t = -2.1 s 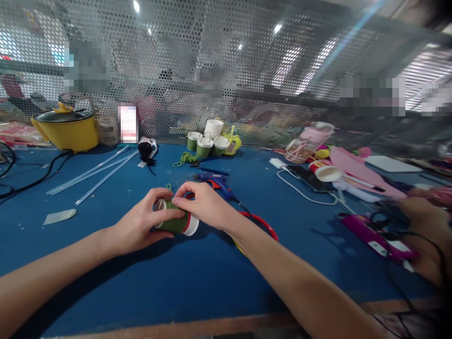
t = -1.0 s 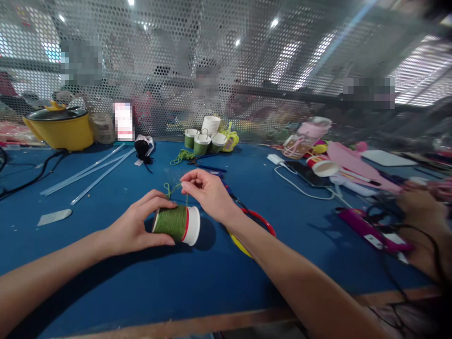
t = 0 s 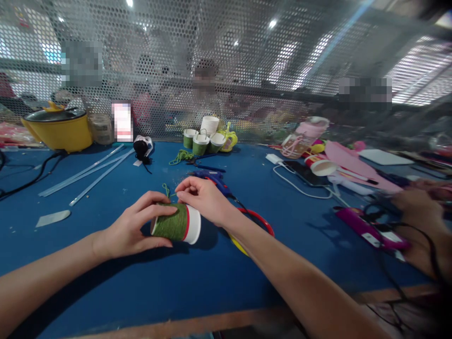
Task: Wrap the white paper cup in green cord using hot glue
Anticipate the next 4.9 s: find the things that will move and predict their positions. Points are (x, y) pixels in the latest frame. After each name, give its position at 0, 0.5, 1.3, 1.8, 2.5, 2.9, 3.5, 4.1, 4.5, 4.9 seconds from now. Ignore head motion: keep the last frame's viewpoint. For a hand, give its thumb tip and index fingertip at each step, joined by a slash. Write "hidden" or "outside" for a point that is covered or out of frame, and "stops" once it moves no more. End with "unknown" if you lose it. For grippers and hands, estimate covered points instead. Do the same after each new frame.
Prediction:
white paper cup wrapped in green cord: (177, 223) (177, 223) (164, 197) (167, 203) (175, 218) (176, 221) (173, 216) (171, 209) (166, 203) (165, 202)
blue hot glue gun: (215, 179) (215, 179) (215, 179) (215, 179) (215, 179) (215, 179) (215, 179) (212, 166) (210, 182) (207, 190)
left hand: (170, 241)/(178, 211) (170, 240)/(179, 211) (167, 209)/(161, 184) (168, 215)/(167, 189) (172, 230)/(175, 200) (172, 234)/(180, 202) (169, 229)/(177, 202) (165, 218)/(174, 198) (165, 211)/(167, 191) (164, 209)/(166, 190)
right hand: (178, 195)/(177, 194) (177, 195)/(176, 195) (174, 205)/(172, 203) (178, 198)/(184, 206) (182, 183)/(173, 202) (189, 176)/(170, 191) (218, 177)/(219, 178) (211, 183)/(215, 183) (204, 198)/(212, 207) (202, 202)/(216, 214)

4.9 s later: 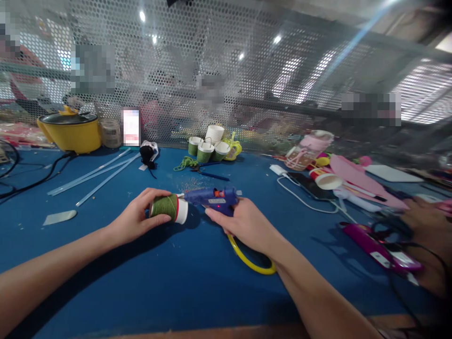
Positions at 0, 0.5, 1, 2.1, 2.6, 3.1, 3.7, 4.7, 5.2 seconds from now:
blue hot glue gun: (214, 199) (213, 205) (211, 210) (214, 199) (215, 200) (216, 205) (215, 206) (212, 211) (214, 208)
left hand: (168, 215)/(171, 196) (168, 213)/(169, 194) (168, 213)/(170, 194) (169, 224)/(176, 204) (169, 224)/(176, 205) (170, 220)/(174, 199) (169, 219)/(172, 198) stops
right hand: (206, 210)/(221, 222) (207, 217)/(217, 224) (207, 221)/(215, 228) (211, 209)/(232, 221) (211, 210)/(224, 223) (211, 214)/(218, 222) (212, 215)/(216, 222) (208, 221)/(214, 228) (210, 218)/(213, 222)

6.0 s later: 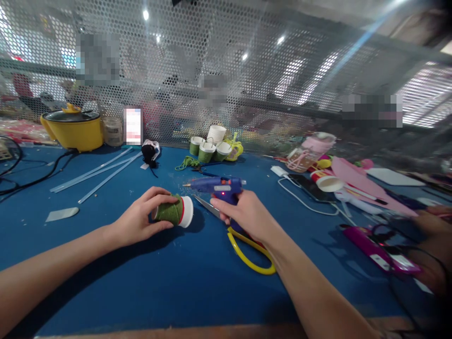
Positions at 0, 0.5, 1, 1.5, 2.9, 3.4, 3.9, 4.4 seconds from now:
white paper cup wrapped in green cord: (174, 211) (176, 213) (179, 217) (179, 219) (184, 233) (185, 233) (185, 233) (182, 221)
blue hot glue gun: (219, 187) (225, 185) (226, 186) (228, 190) stops
left hand: (171, 220)/(177, 201) (170, 222)/(179, 206) (170, 228)/(185, 217) (172, 229)/(187, 217) (177, 252)/(186, 217) (176, 254)/(188, 220) (175, 252)/(187, 227) (173, 235)/(181, 216)
right hand: (211, 199)/(218, 207) (221, 188)/(227, 197) (193, 197)/(199, 205) (188, 207)/(189, 212) (190, 201)/(189, 198) (188, 205)/(188, 202) (188, 206)/(187, 203) (198, 187)/(197, 196)

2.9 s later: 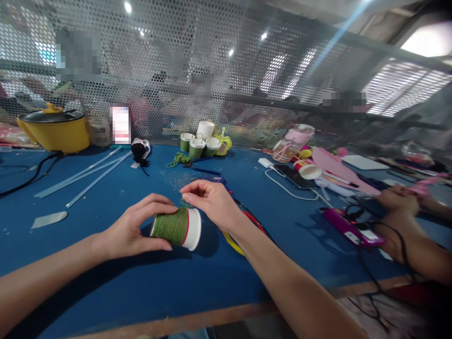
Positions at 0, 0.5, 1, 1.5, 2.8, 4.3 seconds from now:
white paper cup wrapped in green cord: (177, 227) (177, 227) (178, 226) (175, 215) (167, 204) (160, 204)
blue hot glue gun: (214, 180) (214, 180) (214, 180) (214, 180) (215, 182) (205, 202)
left hand: (171, 246)/(178, 212) (170, 247)/(180, 214) (169, 246)/(179, 221) (166, 230)/(173, 211) (167, 219)/(166, 192) (163, 211)/(162, 193)
right hand: (181, 196)/(181, 194) (180, 200)/(180, 198) (180, 201)/(179, 199) (189, 181)/(188, 191) (222, 181)/(224, 182) (200, 212)/(211, 220)

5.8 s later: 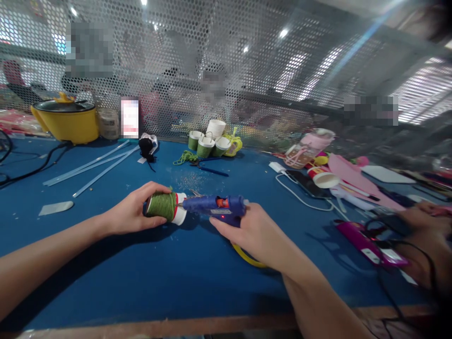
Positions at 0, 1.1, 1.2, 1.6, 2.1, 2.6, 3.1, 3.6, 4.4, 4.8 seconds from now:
right hand: (212, 217)/(222, 225) (213, 212)/(228, 221) (212, 211)/(227, 221) (213, 211)/(228, 223) (214, 216)/(231, 227) (215, 218)/(231, 228) (214, 224)/(228, 232) (212, 227)/(221, 234) (213, 218)/(223, 224) (211, 211)/(221, 221)

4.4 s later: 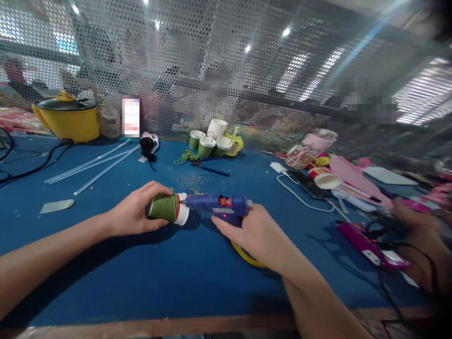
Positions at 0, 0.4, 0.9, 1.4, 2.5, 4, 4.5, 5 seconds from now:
white paper cup wrapped in green cord: (169, 208) (171, 211) (172, 211) (173, 208) (178, 221) (174, 213) (176, 216) (178, 226)
blue hot glue gun: (221, 204) (218, 198) (222, 184) (225, 178) hidden (229, 185) stops
green cord: hidden (175, 196) (175, 196) (176, 193) (198, 187) (182, 201) (187, 207) (191, 207)
left hand: (166, 220)/(172, 197) (166, 221)/(175, 200) (165, 222)/(176, 202) (165, 217)/(177, 202) (166, 227)/(183, 219) (172, 226)/(179, 197) (173, 226)/(176, 201) (173, 238)/(180, 211)
right hand: (215, 218)/(225, 224) (212, 211)/(222, 221) (213, 199)/(220, 203) (224, 181)/(231, 190) (207, 174)/(205, 173) (183, 208)/(187, 207) (188, 199)/(192, 199) (188, 197)/(187, 194)

